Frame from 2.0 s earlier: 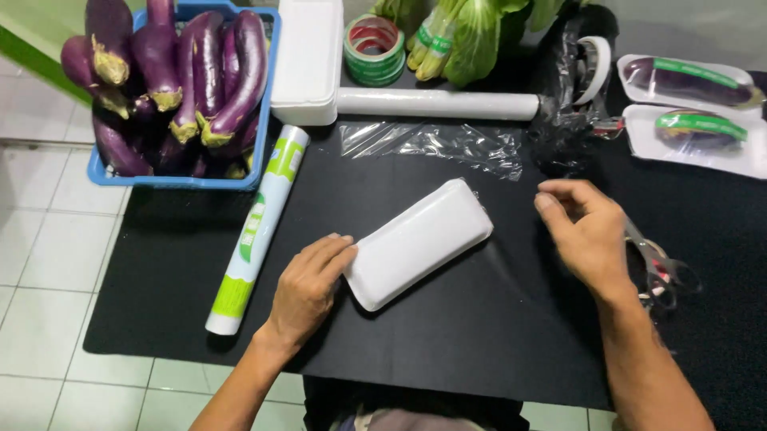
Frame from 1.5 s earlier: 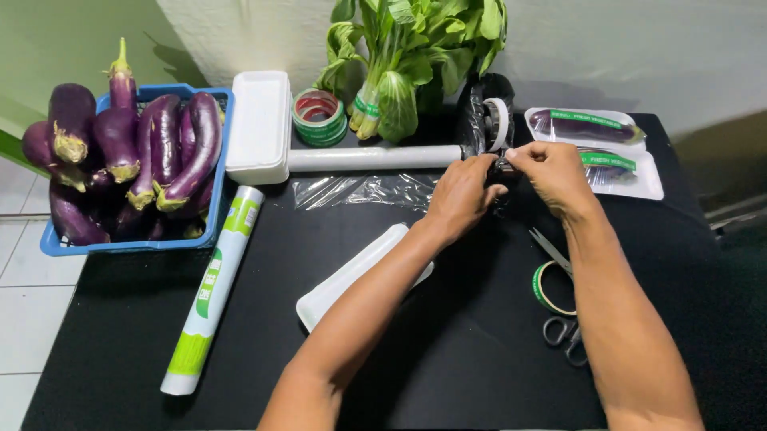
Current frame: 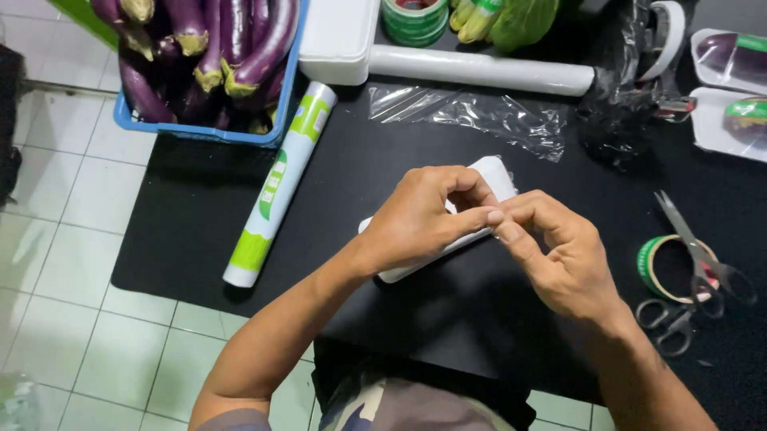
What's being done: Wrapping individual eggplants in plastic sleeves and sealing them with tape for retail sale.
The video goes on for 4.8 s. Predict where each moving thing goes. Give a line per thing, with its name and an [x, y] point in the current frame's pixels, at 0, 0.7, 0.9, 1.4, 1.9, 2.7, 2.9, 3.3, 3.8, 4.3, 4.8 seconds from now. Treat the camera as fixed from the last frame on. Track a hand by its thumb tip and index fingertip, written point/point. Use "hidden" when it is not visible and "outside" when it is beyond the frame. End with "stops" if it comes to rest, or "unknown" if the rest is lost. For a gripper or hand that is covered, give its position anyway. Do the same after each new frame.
white foam tray with plastic-wrapped eggplant: [441, 220] [441, 220] [435, 218] [441, 213] [441, 213] [443, 211] [441, 213] [464, 222] [482, 220] [467, 232] [473, 233]
left hand: [498, 212]/[493, 210] [354, 235]/[357, 177] [367, 267]/[378, 212] [372, 235]/[394, 212] [376, 265]/[394, 213] [388, 268]/[396, 213] [394, 265]/[396, 207] [442, 225]/[430, 204] [389, 224]/[400, 201] [414, 252]/[429, 225] [422, 269]/[443, 228]
right hand: [503, 220]/[495, 231] [430, 239]/[430, 237] [432, 245]/[433, 245] [384, 270]/[396, 266] [390, 261]/[404, 271] [425, 245]/[454, 229] [496, 194]/[518, 196] [507, 192]/[537, 171] [461, 259]/[419, 190] [451, 312]/[460, 289] [472, 307]/[474, 310]

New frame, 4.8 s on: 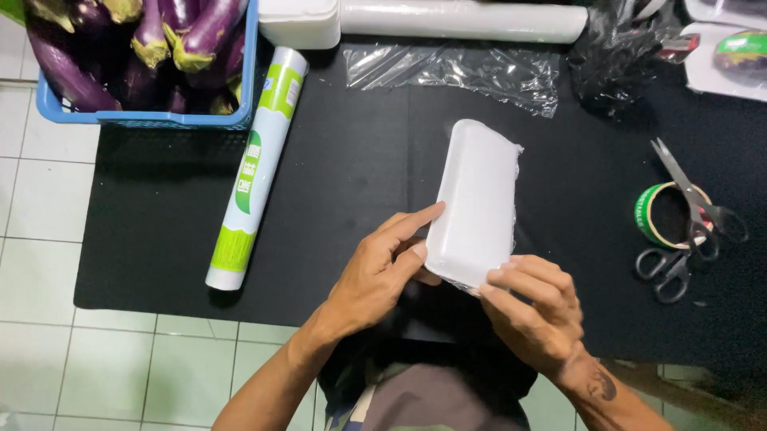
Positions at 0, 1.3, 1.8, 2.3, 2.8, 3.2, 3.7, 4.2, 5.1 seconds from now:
white foam tray with plastic-wrapped eggplant: [475, 206] [492, 185] [483, 188] [489, 194] [474, 198] [471, 205] [465, 201] [456, 205] [458, 193]
left hand: [426, 251]/[443, 204] [517, 200]/[520, 159] [523, 197]/[518, 158] [521, 206]/[528, 159] [493, 210]/[506, 177] [478, 211]/[503, 177] [466, 198]/[487, 173] [457, 197]/[488, 171] [463, 184]/[490, 156]
right hand: [484, 285]/[487, 289] [568, 81]/[558, 94] [529, 126]/[537, 132] [540, 144]/[545, 153] [554, 175]/[549, 159] [569, 192]/[547, 159] [580, 154]/[549, 132] [575, 152]/[553, 116] [551, 132]/[534, 108]

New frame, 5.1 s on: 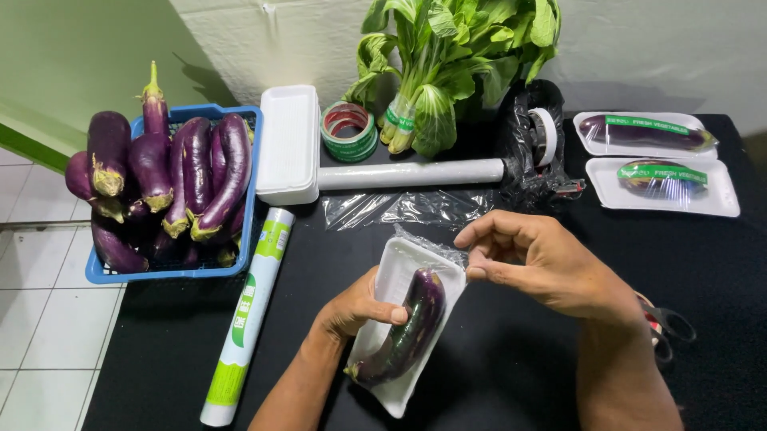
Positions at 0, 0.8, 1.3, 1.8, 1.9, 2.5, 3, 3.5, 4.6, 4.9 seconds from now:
white foam tray with plastic-wrapped eggplant: [406, 323] [420, 328] [421, 345] [427, 331] [428, 330] [419, 300] [419, 312] [417, 349] stops
left hand: [407, 317]/[436, 284] [436, 336]/[443, 303] [424, 361]/[449, 325] [426, 285]/[423, 265] [423, 279]/[421, 271] [400, 265]/[397, 262] [396, 275]/[396, 290] [404, 311]/[401, 332] [476, 400]/[429, 347] [446, 357]/[417, 339]
right hand: [467, 272]/[455, 251] [434, 274]/[442, 254] [438, 275]/[462, 282] [438, 294]/[451, 289] [453, 286]/[454, 272] [441, 271]/[441, 249] [449, 280]/[450, 292] [419, 341]/[431, 350] [413, 325]/[420, 335] [411, 310]/[417, 324]

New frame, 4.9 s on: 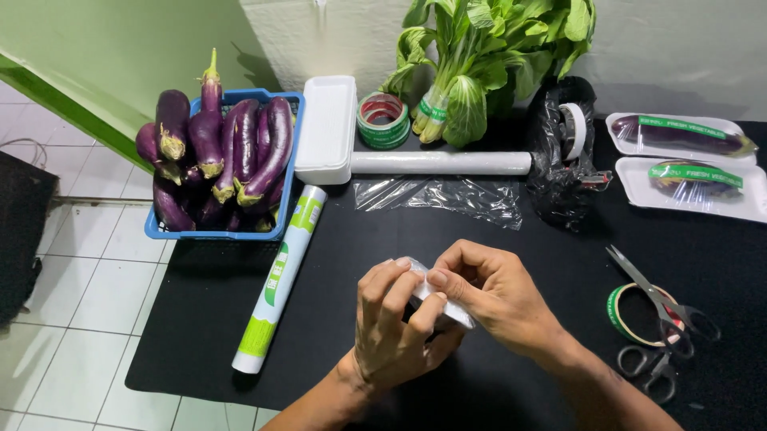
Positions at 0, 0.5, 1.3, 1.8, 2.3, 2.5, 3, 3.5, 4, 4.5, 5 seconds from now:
white foam tray with plastic-wrapped eggplant: [436, 304] [430, 297] [436, 279] [439, 278] [443, 275] [441, 273] [439, 273] [428, 277] [424, 280] [430, 282] [456, 297]
left hand: [463, 315]/[438, 294] [457, 311]/[442, 291] [468, 304]/[437, 273] [475, 305]/[446, 276] [475, 300]/[448, 271] [477, 301]/[448, 271] [468, 310]/[443, 275] [456, 319]/[431, 284] [438, 327]/[433, 307] [458, 333]/[438, 314] [468, 360]/[456, 339]
right hand: [434, 272]/[438, 287] [459, 293]/[469, 312] [620, 159]/[614, 157] [594, 161]/[592, 172] [584, 191]/[582, 204] [582, 189]/[584, 202] [538, 243]/[539, 258] [439, 311]/[464, 308] [440, 315]/[461, 303] [469, 267]/[479, 260] [482, 274]/[485, 249]

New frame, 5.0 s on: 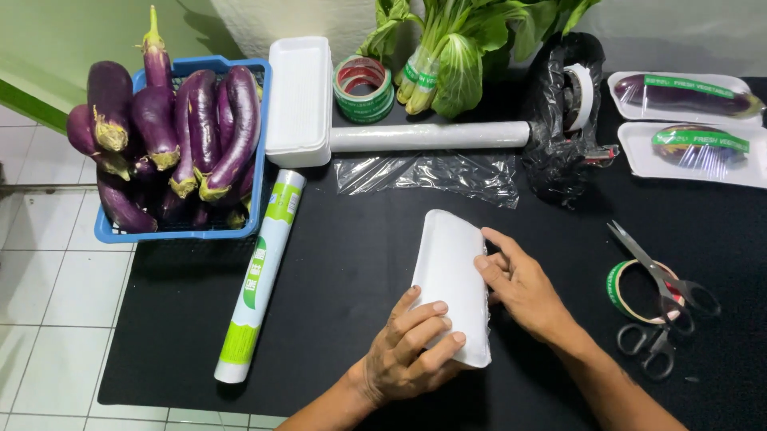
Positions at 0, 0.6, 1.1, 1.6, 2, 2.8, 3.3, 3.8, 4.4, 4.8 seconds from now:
left hand: [470, 358]/[457, 339] [461, 351]/[461, 331] [462, 351]/[455, 325] [463, 349]/[455, 324] [460, 316]/[455, 278] [435, 331]/[433, 328] [466, 377]/[398, 292] [463, 368]/[410, 305] [489, 357]/[424, 298] [485, 361]/[434, 311]
right hand: [478, 260]/[480, 231] [604, 137]/[592, 145] [597, 157]/[587, 168] [594, 164]/[593, 176] [517, 271]/[491, 288] [448, 337]/[445, 282] [467, 236]/[474, 238] [505, 223]/[507, 222] [478, 340]/[487, 335] [447, 333]/[470, 329]

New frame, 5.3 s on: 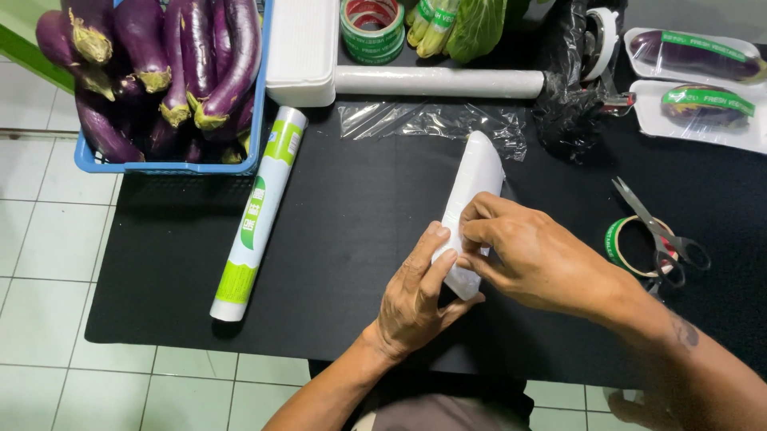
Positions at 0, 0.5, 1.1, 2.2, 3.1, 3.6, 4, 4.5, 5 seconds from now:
white foam tray with plastic-wrapped eggplant: [470, 215] [465, 209] [449, 198] [451, 239] [458, 212] [458, 206] [458, 211] [461, 210] [473, 210]
scissors with dark gray handles: [659, 230] [659, 230] [659, 230] [659, 230] [659, 230] [659, 230] [659, 230] [697, 226] [716, 243]
left hand: [484, 292]/[450, 256] [484, 287]/[452, 256] [477, 240]/[421, 186] [437, 287]/[411, 200] [430, 246]/[403, 162] [428, 243]/[406, 163] [421, 242]/[387, 159] [422, 242]/[391, 161] [439, 236]/[425, 174]
right hand: [456, 261]/[482, 262] [492, 222]/[507, 199] [482, 213]/[482, 173] [491, 232]/[495, 193] [505, 215]/[515, 173] [504, 217]/[510, 172] [628, 211]/[646, 189] [680, 225]/[689, 219] [613, 268]/[619, 256]

